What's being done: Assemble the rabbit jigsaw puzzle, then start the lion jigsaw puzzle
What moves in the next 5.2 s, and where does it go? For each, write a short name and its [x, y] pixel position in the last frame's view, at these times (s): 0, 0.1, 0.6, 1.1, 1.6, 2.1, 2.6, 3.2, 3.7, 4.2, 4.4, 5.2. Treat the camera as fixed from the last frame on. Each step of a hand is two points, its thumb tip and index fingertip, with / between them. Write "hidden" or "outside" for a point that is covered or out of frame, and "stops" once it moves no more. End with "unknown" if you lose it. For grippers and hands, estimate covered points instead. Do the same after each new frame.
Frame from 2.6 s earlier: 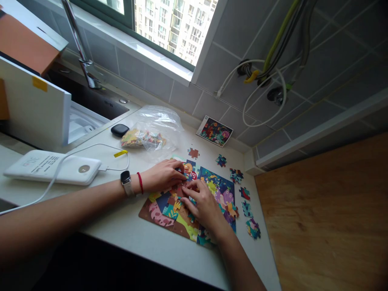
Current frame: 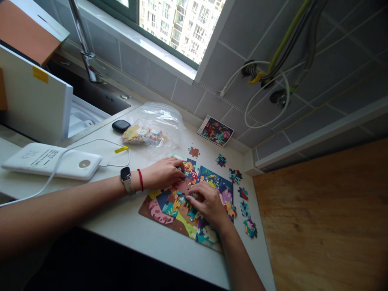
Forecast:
left hand: [180, 178]/[184, 180] [180, 178]/[185, 180] [180, 180]/[185, 181] [178, 182]/[185, 182] [182, 184]/[185, 181] [181, 181]/[185, 180] [180, 179]/[186, 179] [181, 180]/[187, 180] [182, 193]/[189, 178] [182, 185]/[187, 180] [179, 183]/[187, 179] [181, 181]/[187, 180]
right hand: [187, 196]/[188, 195] [187, 197]/[188, 196] [188, 197]/[189, 195] [192, 190]/[193, 189] [183, 201]/[183, 191] [183, 200]/[183, 188] [181, 198]/[183, 186] [182, 198]/[182, 186] [206, 180]/[202, 179] [170, 221]/[174, 199] [183, 203]/[185, 194] [238, 180]/[238, 173]

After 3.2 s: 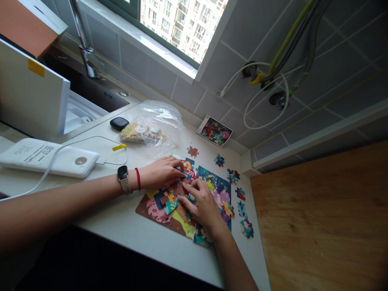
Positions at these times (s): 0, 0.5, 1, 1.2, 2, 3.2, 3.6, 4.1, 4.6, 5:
blue and orange jigsaw piece: hidden hidden hidden hidden [235, 177] [239, 179] [248, 175] [222, 174] [197, 188] [192, 192]
left hand: [179, 179]/[185, 179] [180, 192]/[187, 178] [180, 184]/[185, 179] [177, 182]/[185, 179] [179, 181]/[185, 179] [177, 180]/[184, 179] [177, 180]/[185, 179] [179, 179]/[185, 179] [181, 183]/[185, 179] [180, 190]/[187, 180]
right hand: [180, 197]/[180, 185] [204, 180]/[200, 178] [167, 220]/[172, 198] [180, 202]/[183, 193] [236, 180]/[236, 173] [234, 182]/[239, 180] [249, 175]/[253, 174] [223, 175]/[225, 177] [199, 185]/[201, 188] [193, 187]/[197, 190]

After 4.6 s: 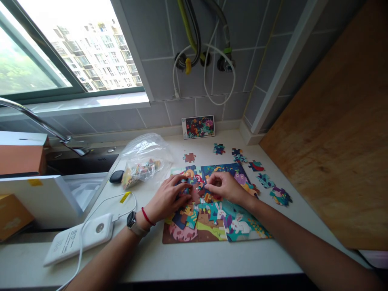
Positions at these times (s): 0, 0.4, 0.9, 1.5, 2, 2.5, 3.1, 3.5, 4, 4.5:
blue and orange jigsaw piece: [202, 191] [202, 197] [201, 199] [199, 200] [199, 199] [200, 198] [200, 198] [199, 198] stops
left hand: [189, 195]/[192, 189] [192, 201]/[194, 188] [191, 203]/[192, 190] [189, 203]/[189, 190] [193, 208]/[198, 203] [194, 208]/[198, 204] [191, 205]/[196, 203] [191, 204]/[195, 202] [184, 185]/[187, 183] [187, 189]/[188, 183]
right hand: [204, 187]/[210, 187] [202, 191]/[208, 192] [201, 192]/[203, 195] [201, 193]/[203, 196] [200, 202]/[198, 194] [209, 178]/[205, 180] [205, 201]/[207, 199] [203, 200]/[207, 199] [198, 167]/[196, 163] [190, 162]/[189, 154]

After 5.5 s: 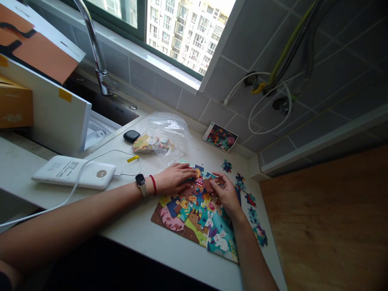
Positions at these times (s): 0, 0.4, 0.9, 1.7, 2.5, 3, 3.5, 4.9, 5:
reddish-brown jigsaw piece: [208, 185] [202, 182] [207, 178] [201, 181] [199, 181] [203, 185] [200, 201] [184, 205] [182, 205]
left hand: [190, 185]/[197, 176] [190, 185]/[195, 176] [191, 185]/[195, 180] [193, 185]/[194, 183] [193, 184]/[194, 182] [193, 184]/[195, 183] [194, 189]/[195, 188] [175, 207]/[196, 185] [174, 205]/[194, 182]
right hand: [210, 180]/[212, 172] [205, 179]/[207, 177] [206, 179]/[211, 171] [203, 182]/[204, 176] [201, 183]/[201, 179] [204, 186]/[208, 177] [200, 195]/[208, 195] [185, 200]/[190, 199] [184, 200]/[189, 201]

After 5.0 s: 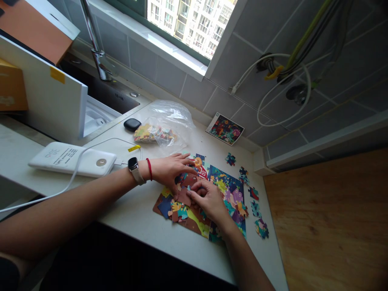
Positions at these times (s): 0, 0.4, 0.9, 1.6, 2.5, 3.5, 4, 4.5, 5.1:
left hand: [177, 196]/[197, 174] [174, 197]/[195, 176] [172, 196]/[195, 176] [171, 196]/[193, 179] [175, 194]/[191, 183] [181, 186]/[175, 188] [177, 191]/[188, 182] [181, 195]/[196, 173] [182, 194]/[195, 174]
right hand: [187, 191]/[192, 192] [184, 192]/[188, 194] [185, 192]/[186, 192] [190, 191]/[185, 188] [194, 187]/[190, 184] [192, 188]/[194, 193] [191, 190]/[185, 189] [192, 189]/[188, 185] [189, 192]/[189, 185]

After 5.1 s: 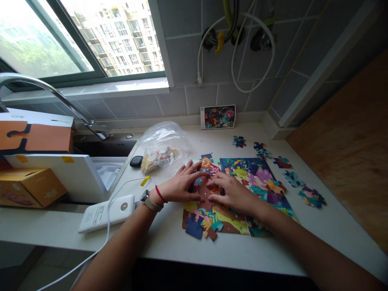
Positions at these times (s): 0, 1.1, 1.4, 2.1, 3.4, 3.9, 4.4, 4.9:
teal and orange jigsaw piece: [213, 223] [213, 223] [213, 223] [213, 223] [216, 222] [220, 227] [228, 230] [256, 227]
left hand: [203, 202]/[208, 176] [204, 188]/[209, 177] [198, 172]/[207, 168] [213, 208]/[218, 192] [202, 173]/[209, 170] [195, 174]/[206, 169] [185, 163]/[190, 148] [198, 169]/[205, 161]
right hand: [209, 196]/[206, 190] [216, 176]/[213, 178] [226, 167]/[223, 168] [228, 166]/[226, 160] [210, 233]/[209, 210] [214, 234]/[222, 229] [227, 228]/[228, 227] [251, 228]/[248, 218]

